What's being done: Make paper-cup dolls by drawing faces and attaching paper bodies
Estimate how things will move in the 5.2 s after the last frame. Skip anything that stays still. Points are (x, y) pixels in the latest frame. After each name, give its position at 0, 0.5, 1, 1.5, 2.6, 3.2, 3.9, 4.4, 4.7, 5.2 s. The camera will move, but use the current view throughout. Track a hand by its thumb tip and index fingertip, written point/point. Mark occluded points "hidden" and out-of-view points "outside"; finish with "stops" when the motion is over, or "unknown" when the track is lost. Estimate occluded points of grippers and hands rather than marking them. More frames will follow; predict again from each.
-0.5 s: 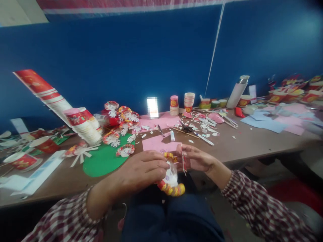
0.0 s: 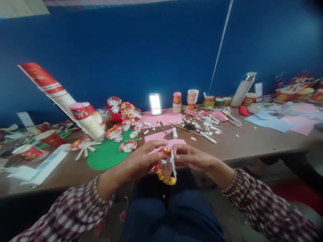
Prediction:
paper-cup doll head with red and yellow curled rim: (166, 168) (162, 151) (159, 147) (155, 142) (159, 142) stops
white paper doll body cutout: (173, 161) (168, 151) (164, 151) (168, 156) (166, 155) stops
left hand: (160, 165)/(170, 157) (167, 158)/(160, 152) (157, 153)/(156, 150) (156, 147)/(153, 144) (160, 145)/(156, 146) stops
right hand: (175, 158)/(175, 156) (172, 147)/(174, 149) (168, 149)/(170, 149) (169, 152)/(173, 152) (168, 151)/(170, 150) stops

